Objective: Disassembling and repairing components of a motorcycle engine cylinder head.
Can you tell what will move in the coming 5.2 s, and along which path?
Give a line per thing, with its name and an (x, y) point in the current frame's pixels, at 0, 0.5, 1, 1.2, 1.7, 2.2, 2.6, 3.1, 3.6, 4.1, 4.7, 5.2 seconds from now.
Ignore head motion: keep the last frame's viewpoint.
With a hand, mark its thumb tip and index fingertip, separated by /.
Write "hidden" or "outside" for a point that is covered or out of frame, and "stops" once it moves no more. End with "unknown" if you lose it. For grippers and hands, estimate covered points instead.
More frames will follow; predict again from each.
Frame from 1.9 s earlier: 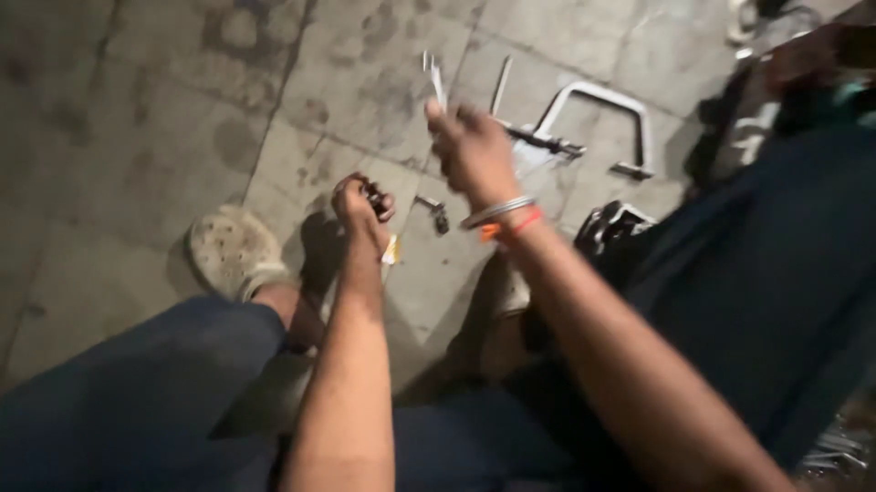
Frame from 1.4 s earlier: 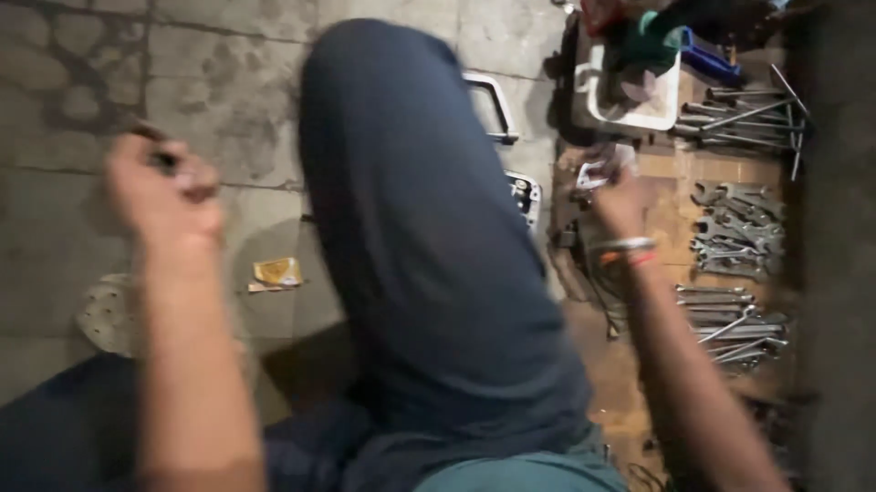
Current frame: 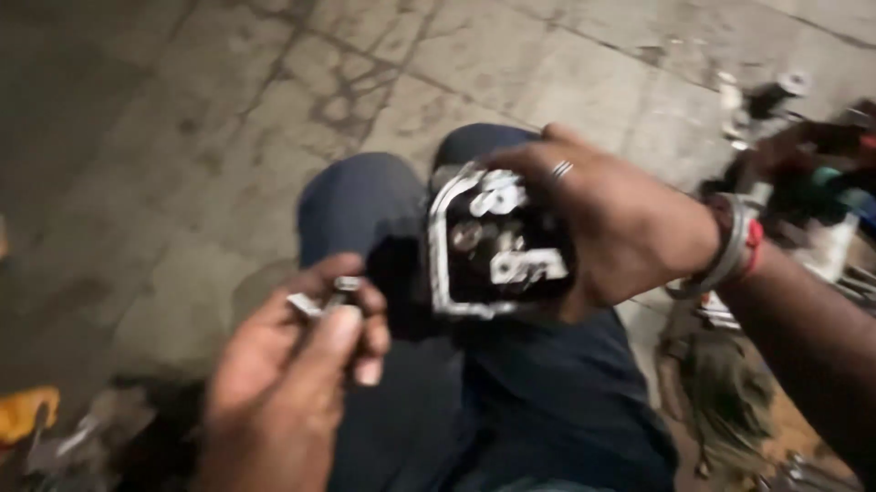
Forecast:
aluminium cylinder head: (501, 241) (433, 265) (433, 265) (433, 265) (433, 265) (436, 251) (435, 251) (439, 250) (440, 250) (472, 250) (467, 249) (481, 271)
silver ring spanner: hidden hidden (640, 419) (618, 456) (610, 332) (540, 276) (518, 250) (538, 322) (519, 304) (537, 297) (547, 289) (557, 305)
small metal rocker arm: (328, 298) (397, 346) (502, 415) (499, 405) (505, 272) (466, 248) (465, 250) (457, 254) (455, 253) (477, 250) (474, 250) (484, 266)
left hand: (340, 318)/(351, 268) (411, 359)/(400, 297) (530, 426)/(509, 343) (533, 429)/(507, 335) (414, 314)/(415, 263) (455, 259)/(444, 238) (455, 249)/(440, 241) (475, 256)/(438, 242) (479, 251)/(443, 225) (524, 280)/(491, 179) (507, 268)/(483, 191) (518, 294)/(483, 204)
right hand: (552, 303)/(490, 161) (529, 308)/(547, 165) (543, 416)/(536, 382) (525, 403)/(531, 373) (552, 267)/(555, 255) (498, 250)/(499, 233) (501, 251)/(490, 223) (554, 318)/(509, 333) (536, 299)/(493, 326) (532, 317)/(522, 326) (546, 329)/(569, 304) (585, 371)/(578, 317)

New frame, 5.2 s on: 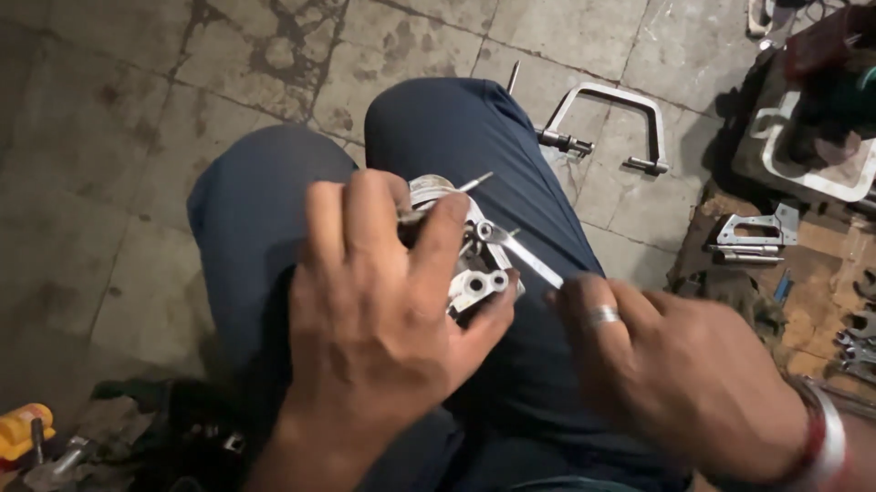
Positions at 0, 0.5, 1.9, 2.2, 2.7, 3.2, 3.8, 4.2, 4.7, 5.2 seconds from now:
aluminium cylinder head: (463, 260) (433, 251) (422, 272) (422, 272) (445, 241) (436, 237) (396, 272) (405, 265) (409, 326) (412, 315)
silver ring spanner: (554, 280) (560, 256) (562, 233) (553, 239) (542, 240) (546, 222) (527, 233) (531, 233) (574, 311) (560, 292)
small metal rocker arm: (469, 246) (459, 242) (454, 241) (454, 241) (449, 219) (432, 218) (415, 240) (424, 239) (443, 302) (445, 293)
left hand: (505, 289)/(448, 193) (515, 274)/(398, 201) outside (416, 466)/(336, 401) (476, 261)/(375, 191) (480, 261)/(364, 204) (526, 334)/(520, 277) (489, 288)/(469, 233) (492, 345)/(499, 278) (461, 296)/(488, 253)
right hand: (592, 350)/(579, 292) (601, 316)/(593, 253) (610, 280)/(592, 240) (593, 271)/(577, 240) (550, 261)/(586, 265) (564, 251)/(600, 241) (537, 265)/(574, 250) (577, 284)/(566, 236) (634, 364)/(631, 310) (615, 342)/(598, 296)

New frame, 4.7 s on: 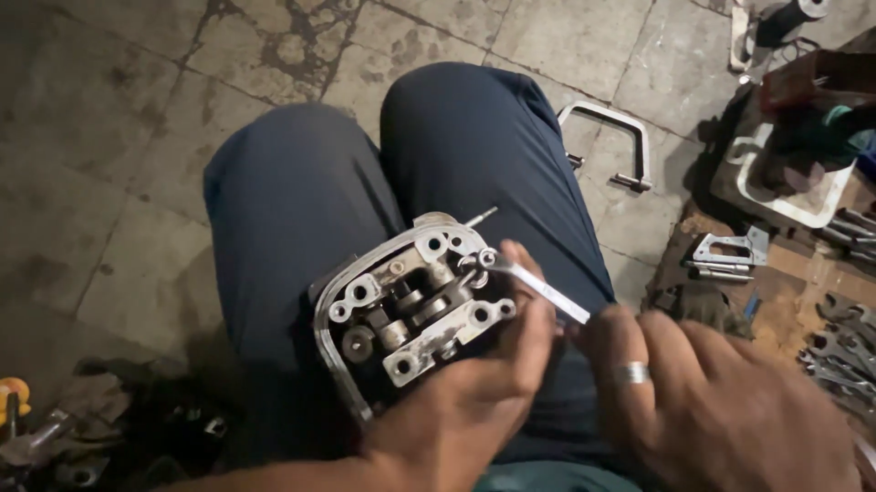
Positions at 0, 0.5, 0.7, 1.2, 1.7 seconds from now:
aluminium cylinder head: (411, 314) (413, 305) (420, 305) (415, 350) (441, 413)
silver ring spanner: (575, 313) (563, 293) (571, 302) (556, 350) (585, 426)
small metal rocker arm: (446, 294) (447, 286) (457, 277) (446, 331) (468, 391)
left hand: (497, 335)/(510, 270) (468, 287)/(498, 247) (498, 385)/(494, 333) (516, 335)/(510, 296) (547, 425)/(545, 366)
right hand: (628, 368)/(630, 316) (613, 345)/(601, 299) (636, 370)/(612, 305) (622, 418)/(598, 344) (653, 486)/(627, 426)

